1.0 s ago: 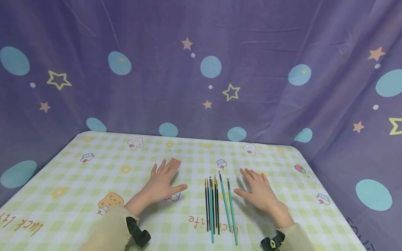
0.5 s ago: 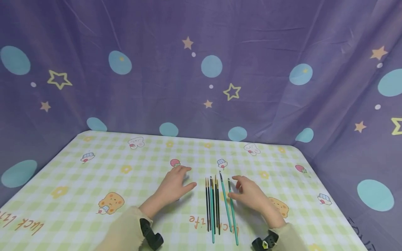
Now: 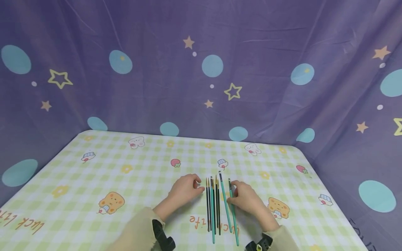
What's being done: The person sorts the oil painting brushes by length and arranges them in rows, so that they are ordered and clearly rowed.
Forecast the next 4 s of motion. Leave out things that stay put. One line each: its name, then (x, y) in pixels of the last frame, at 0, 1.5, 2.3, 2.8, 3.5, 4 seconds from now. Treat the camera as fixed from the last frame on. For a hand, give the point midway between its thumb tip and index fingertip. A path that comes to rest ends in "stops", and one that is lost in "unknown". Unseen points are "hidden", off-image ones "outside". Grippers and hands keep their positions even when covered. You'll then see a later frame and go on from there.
thin black paintbrush: (207, 205) (205, 204) (204, 204) (200, 203) (193, 192) (179, 179)
left hand: (198, 185) (202, 191) (203, 193) (201, 191) (192, 179) (178, 168)

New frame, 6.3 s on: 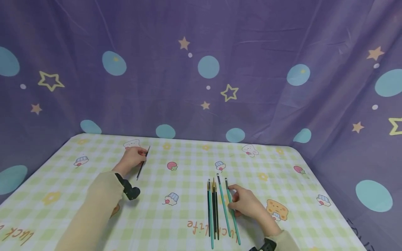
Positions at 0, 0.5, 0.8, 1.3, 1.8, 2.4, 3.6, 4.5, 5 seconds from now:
left hand: (142, 155) (142, 156) (142, 155) (148, 157) (164, 168) (185, 183) (203, 199) stops

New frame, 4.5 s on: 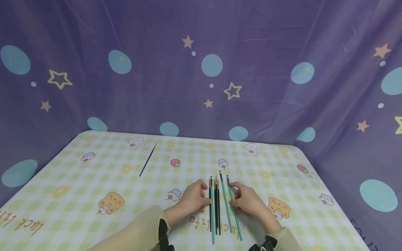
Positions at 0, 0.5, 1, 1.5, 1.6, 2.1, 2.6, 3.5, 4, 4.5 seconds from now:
thin black paintbrush: (210, 205) (209, 205) (206, 201) (203, 199) (203, 198) (198, 193) (187, 183) (163, 165) (156, 160) (155, 159)
left hand: (206, 196) (204, 195) (204, 193) (203, 192) (203, 192) (197, 185) (185, 174) (159, 157) (152, 153) (151, 153)

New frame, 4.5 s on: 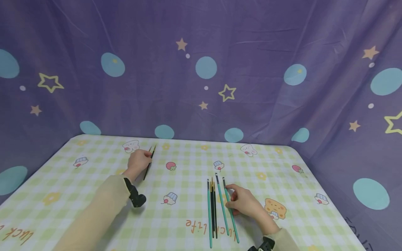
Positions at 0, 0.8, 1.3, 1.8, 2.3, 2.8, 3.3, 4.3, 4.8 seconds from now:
long teal paintbrush: (209, 213) (209, 213) (209, 213) (209, 213) (209, 213) (209, 213) (210, 213) (206, 213) (201, 212)
left hand: (146, 156) (147, 157) (156, 160) (173, 170) (190, 181) (202, 193) (206, 199) (205, 198) (201, 197)

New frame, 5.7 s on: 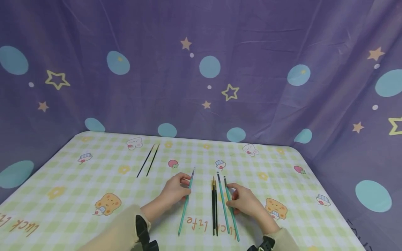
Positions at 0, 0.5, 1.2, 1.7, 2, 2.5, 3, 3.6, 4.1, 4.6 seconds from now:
long teal paintbrush: (187, 201) (171, 200) (149, 201) (134, 204) (127, 209) (124, 211) stops
left hand: (186, 185) (170, 183) (148, 186) (134, 190) (128, 193) (125, 196) (125, 198) (128, 191) (153, 184) (181, 186)

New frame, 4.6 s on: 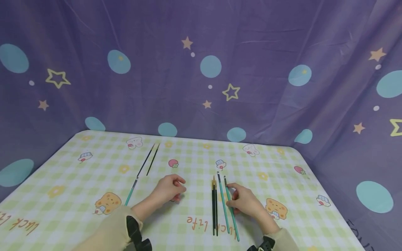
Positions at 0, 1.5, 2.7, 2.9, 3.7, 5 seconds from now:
thin black paintbrush: (213, 205) (212, 205) (207, 197) (204, 195) (198, 193) (175, 173)
left hand: (181, 186) (208, 197) (202, 186) (201, 185) (199, 184) (174, 165)

